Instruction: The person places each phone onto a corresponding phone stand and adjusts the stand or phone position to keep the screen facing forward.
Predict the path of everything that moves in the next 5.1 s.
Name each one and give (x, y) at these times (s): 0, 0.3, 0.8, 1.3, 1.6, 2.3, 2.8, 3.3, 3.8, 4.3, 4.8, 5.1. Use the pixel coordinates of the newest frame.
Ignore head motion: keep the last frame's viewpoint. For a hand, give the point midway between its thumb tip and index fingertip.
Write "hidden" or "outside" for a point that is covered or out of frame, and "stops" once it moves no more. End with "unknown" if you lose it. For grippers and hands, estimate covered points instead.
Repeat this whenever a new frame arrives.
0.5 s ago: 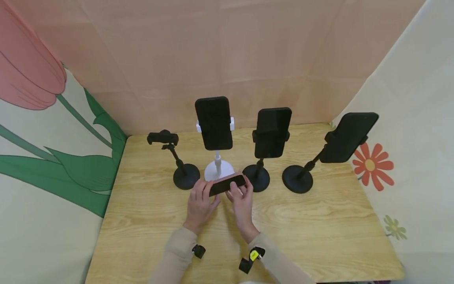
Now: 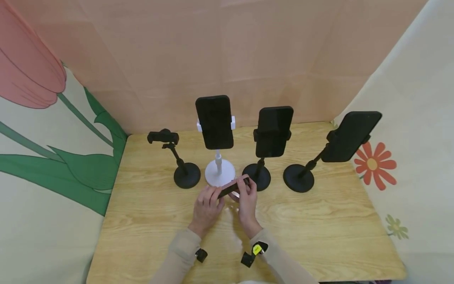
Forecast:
phone in pink case: (233, 187) (228, 189) (234, 189) (230, 194) (230, 196) (228, 197) (228, 198) (229, 196) (230, 199) (226, 203) (223, 205) (216, 204)
left hand: (232, 191) (232, 193) (233, 192) (239, 200) (240, 203) (240, 204) (240, 205) (237, 202) (195, 173) (159, 144) (163, 133) (164, 133)
right hand: (254, 176) (252, 175) (253, 175) (247, 179) (245, 181) (241, 182) (240, 183) (243, 182) (243, 184) (239, 187) (234, 191) (226, 190)

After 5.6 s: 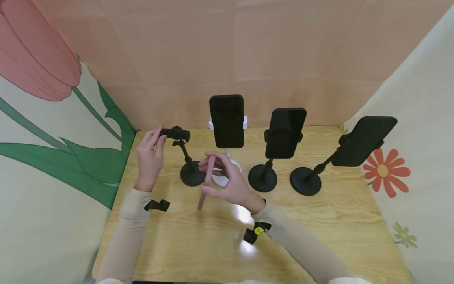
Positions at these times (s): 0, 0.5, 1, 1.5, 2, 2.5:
phone in pink case: (206, 182) (188, 154) (174, 139) (177, 136) (178, 132) (178, 131)
right hand: (214, 170) (196, 143) (183, 126) (182, 123) (185, 118) (185, 117)

